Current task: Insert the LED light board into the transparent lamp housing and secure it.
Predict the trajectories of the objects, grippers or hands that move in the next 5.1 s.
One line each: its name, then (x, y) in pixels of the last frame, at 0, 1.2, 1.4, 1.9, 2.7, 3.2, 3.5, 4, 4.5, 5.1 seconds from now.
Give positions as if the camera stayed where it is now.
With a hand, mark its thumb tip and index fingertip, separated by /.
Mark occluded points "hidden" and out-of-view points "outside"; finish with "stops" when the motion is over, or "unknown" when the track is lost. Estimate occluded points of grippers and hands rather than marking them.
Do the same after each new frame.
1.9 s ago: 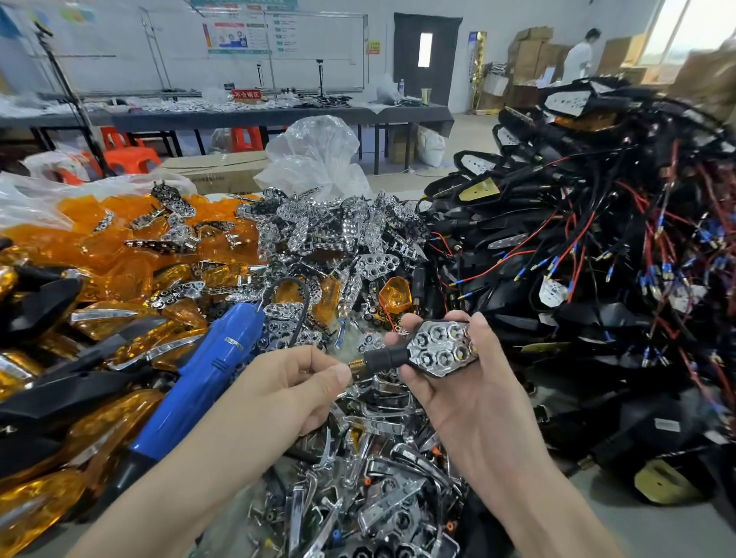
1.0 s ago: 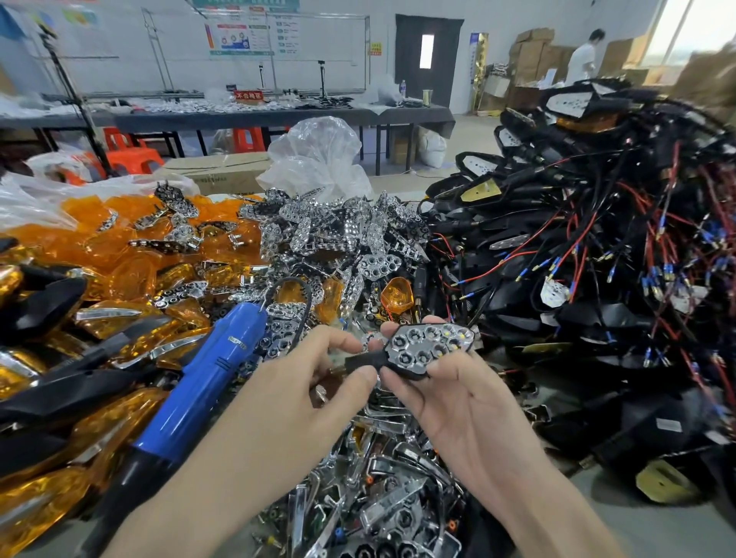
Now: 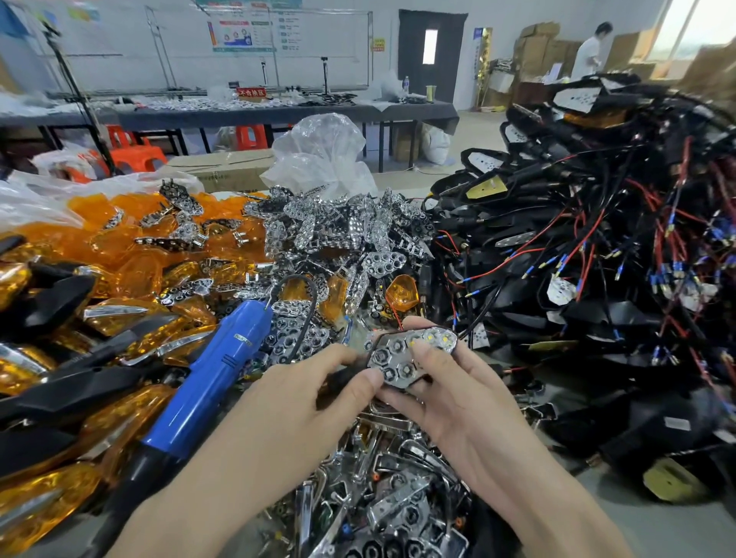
black lamp housing with chrome LED board: (408, 356) (462, 346) (457, 337) (461, 337) (402, 370) (405, 374) (424, 377) (479, 361) (461, 340) (445, 334)
left hand: (380, 383)/(378, 368) (372, 388)/(371, 389) (366, 385)/(363, 388) (364, 390)/(370, 382) (388, 379)/(400, 380) (395, 381)/(406, 376) (412, 386)/(431, 406) (420, 410)/(407, 413) (375, 357)/(377, 363) (347, 354)/(352, 378)
right hand: (405, 342)/(395, 325) (470, 323)/(468, 311) (437, 328)/(448, 308) (451, 329)/(451, 306) (420, 335)/(376, 348) (421, 336)/(377, 345) (440, 329)/(406, 346) (500, 320)/(480, 325) (428, 342)/(418, 327) (422, 349)/(427, 341)

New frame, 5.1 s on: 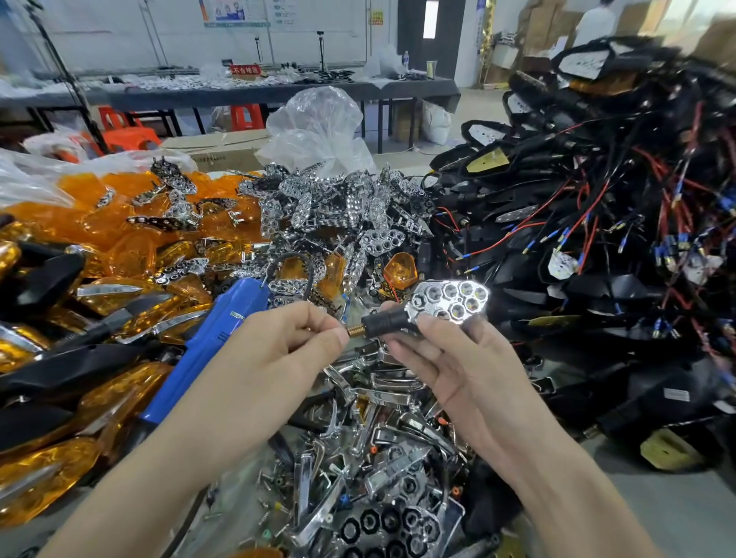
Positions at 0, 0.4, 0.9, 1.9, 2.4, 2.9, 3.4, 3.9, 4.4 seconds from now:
black lamp housing with chrome LED board: (443, 304) (440, 303) (441, 304) (449, 301) (437, 305) (438, 307) (440, 307) (428, 311) (397, 319)
left hand: (344, 325)/(348, 349) (341, 337)/(342, 363) (333, 328)/(337, 358) (352, 330)/(350, 342) (334, 348)/(324, 370) (343, 342)/(337, 366) (343, 329)/(343, 355) (363, 339)/(365, 329) (366, 326)/(367, 367)
right hand: (420, 319)/(425, 313) (411, 322)/(411, 304) (416, 325)/(415, 311) (426, 319)/(427, 301) (408, 325)/(413, 270) (402, 322)/(403, 296) (412, 325)/(405, 303) (395, 328)/(397, 312) (370, 346)/(366, 320)

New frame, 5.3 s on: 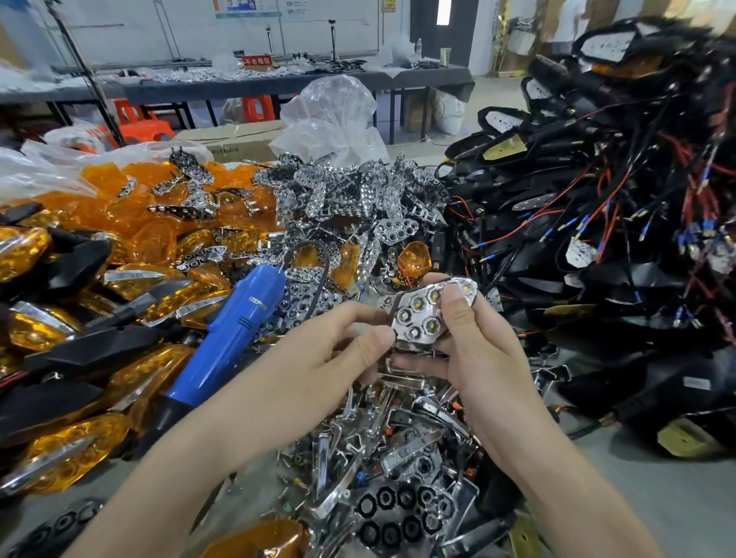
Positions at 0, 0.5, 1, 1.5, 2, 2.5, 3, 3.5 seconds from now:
black lamp housing with chrome LED board: (428, 313) (455, 294) (449, 294) (450, 296) (448, 297) (451, 294) (419, 309) (410, 314)
left hand: (392, 333)/(403, 316) (363, 325)/(357, 333) (346, 316)/(346, 324) (346, 304)/(347, 310) (345, 306)/(341, 317) (356, 322)/(357, 328) (393, 324)/(392, 275) (380, 316)/(395, 288)
right hand: (451, 291)/(413, 285) (446, 296)/(442, 266) (424, 310)/(433, 275) (420, 313)/(422, 294) (421, 324)/(419, 294) (427, 309)/(445, 304) (397, 328)/(390, 304) (385, 338)/(390, 298)

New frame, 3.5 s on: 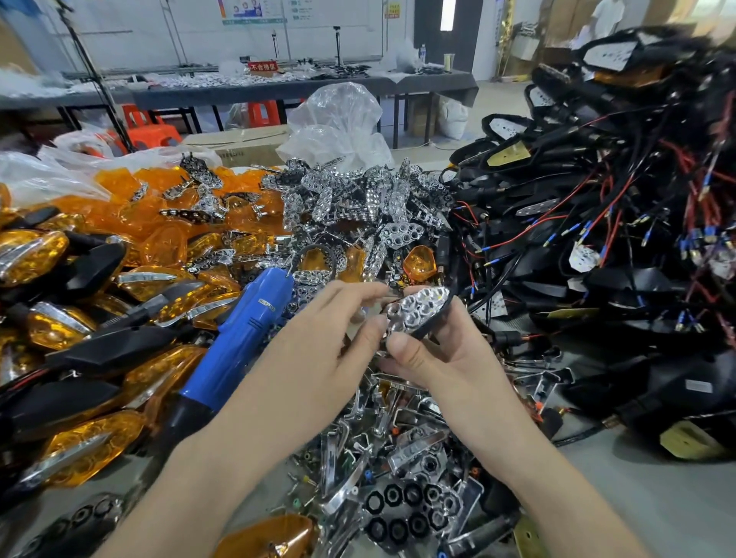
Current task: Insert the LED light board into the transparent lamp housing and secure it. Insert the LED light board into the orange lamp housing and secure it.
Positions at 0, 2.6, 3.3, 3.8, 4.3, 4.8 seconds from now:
black lamp housing with chrome LED board: (414, 314) (400, 334) (384, 340) (388, 340) (382, 327) (363, 439)
left hand: (384, 316)/(399, 289) (370, 324)/(425, 299) (400, 348)/(414, 310) (398, 351)/(406, 317) (393, 339)/(407, 306) (357, 451)/(394, 396)
right hand: (389, 338)/(395, 299) (364, 380)/(366, 333) (361, 379)/(361, 326) (356, 382)/(354, 330) (345, 368)/(350, 329) (284, 475)/(294, 402)

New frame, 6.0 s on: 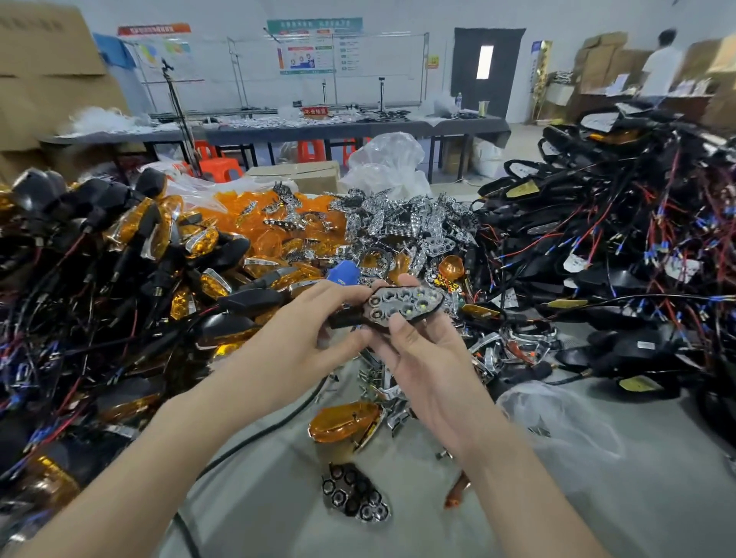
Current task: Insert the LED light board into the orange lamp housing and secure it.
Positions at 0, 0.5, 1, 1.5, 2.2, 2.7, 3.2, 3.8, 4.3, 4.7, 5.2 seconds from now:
black lamp housing with chrome LED board: (400, 306) (401, 316) (406, 317) (414, 312) (417, 305) (413, 304) (403, 297) (401, 269) (403, 260) (336, 272) (303, 284)
left hand: (374, 333)/(386, 295) (343, 344)/(348, 323) (337, 348)/(339, 352) (346, 349)/(346, 345) (343, 329)/(348, 345) (337, 321)/(329, 347) (323, 297)/(327, 317) (320, 268)/(319, 292) (318, 257)/(316, 264) (250, 285)/(259, 292) (216, 310)/(219, 316)
right hand: (386, 316)/(383, 280) (417, 290)/(404, 291) (421, 286)/(414, 292) (428, 284)/(421, 285) (429, 276)/(425, 278) (425, 279)/(419, 281) (389, 295)/(387, 276) (393, 274)/(398, 244) (402, 261)/(405, 237) (325, 278)/(333, 248) (300, 268)/(295, 263)

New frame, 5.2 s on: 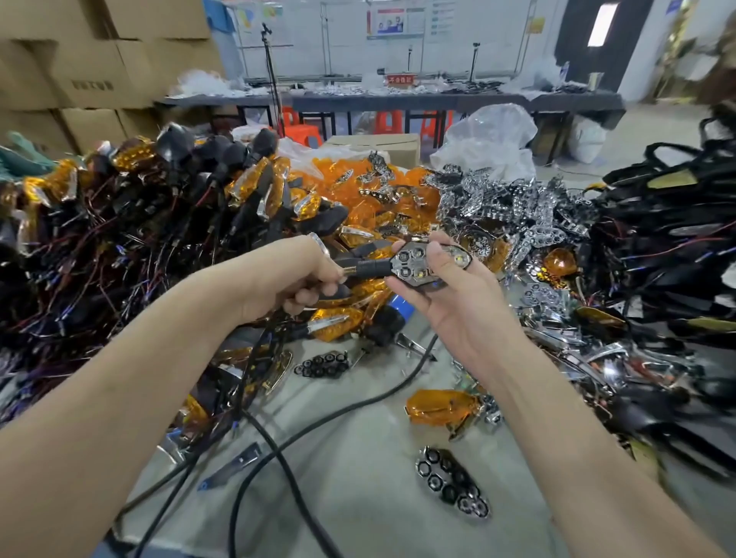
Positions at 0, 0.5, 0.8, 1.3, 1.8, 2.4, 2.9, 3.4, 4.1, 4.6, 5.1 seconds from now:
black lamp housing with chrome LED board: (424, 263) (426, 278) (415, 275) (417, 278) (430, 271) (433, 269) (448, 278) (487, 263) (552, 270) (634, 313) (652, 323)
left hand: (333, 277)/(338, 284) (406, 267)/(401, 275) (395, 265)/(393, 281) (394, 268)/(395, 280) (416, 265)/(411, 285) (423, 257)/(441, 260) (437, 266)/(451, 257) (497, 274)/(499, 232) (543, 269)/(553, 268) (656, 339)/(658, 314) (675, 337)/(671, 356)
right hand: (425, 246)/(422, 240) (428, 260)/(414, 256) (419, 257)/(401, 256) (435, 249)/(409, 256) (455, 250)/(429, 250) (457, 239)/(434, 230) (470, 244)/(445, 249) (515, 226)/(498, 216) (583, 241)/(556, 244) (629, 294)/(624, 290) (662, 304)/(657, 292)

